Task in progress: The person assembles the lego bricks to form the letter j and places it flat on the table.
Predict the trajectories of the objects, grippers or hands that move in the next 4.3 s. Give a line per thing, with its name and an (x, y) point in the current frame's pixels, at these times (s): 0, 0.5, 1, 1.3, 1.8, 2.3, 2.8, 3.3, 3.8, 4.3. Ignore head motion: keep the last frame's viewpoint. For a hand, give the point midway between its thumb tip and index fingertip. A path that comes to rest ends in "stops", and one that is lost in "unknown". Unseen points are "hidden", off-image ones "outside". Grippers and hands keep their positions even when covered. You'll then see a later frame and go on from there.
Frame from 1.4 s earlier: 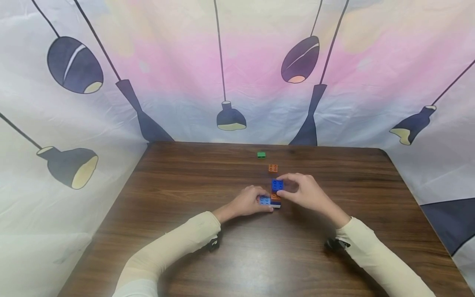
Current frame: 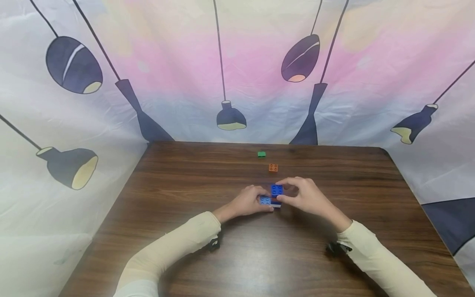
right hand: (271, 191) (271, 192) (271, 192) (271, 193) (271, 194) (271, 194) (275, 187) (276, 174) (271, 168) (267, 167)

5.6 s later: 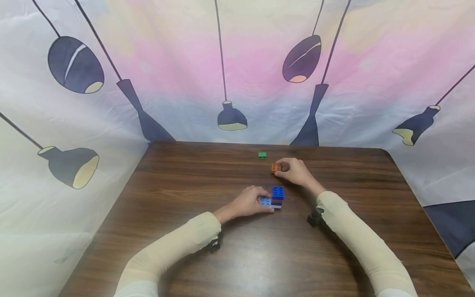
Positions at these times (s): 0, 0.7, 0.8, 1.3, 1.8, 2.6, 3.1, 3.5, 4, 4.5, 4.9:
orange square lego brick: (275, 167) (282, 165) (282, 165) (282, 171) (280, 181) (280, 187) stops
right hand: (270, 168) (275, 165) (275, 165) (275, 171) (273, 182) (273, 189) stops

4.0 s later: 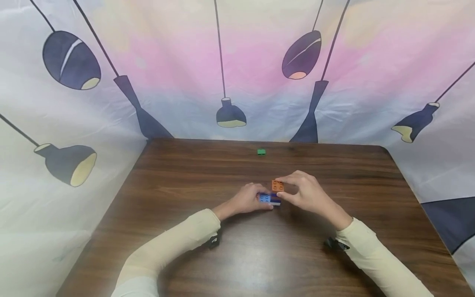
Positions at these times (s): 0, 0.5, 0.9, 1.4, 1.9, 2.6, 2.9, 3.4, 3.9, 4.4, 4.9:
dark blue square lego brick: hidden hidden hidden hidden hidden (275, 186) (275, 179) (275, 174) stops
orange square lego brick: (278, 186) (278, 185) (278, 185) (278, 185) (278, 186) (277, 178) (277, 171) (276, 166) stops
left hand: (266, 202) (266, 201) (266, 201) (258, 199) (249, 198) (249, 195) (250, 192) (250, 190) (251, 188) stops
right hand: (271, 188) (271, 188) (272, 187) (272, 189) (272, 188) (272, 178) (272, 172) stops

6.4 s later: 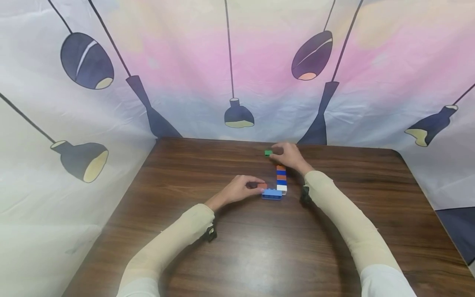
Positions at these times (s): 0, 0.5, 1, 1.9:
small green lego brick: (268, 153) (269, 153) (274, 156) (281, 162)
right hand: (265, 151) (265, 153) (270, 157) (277, 162)

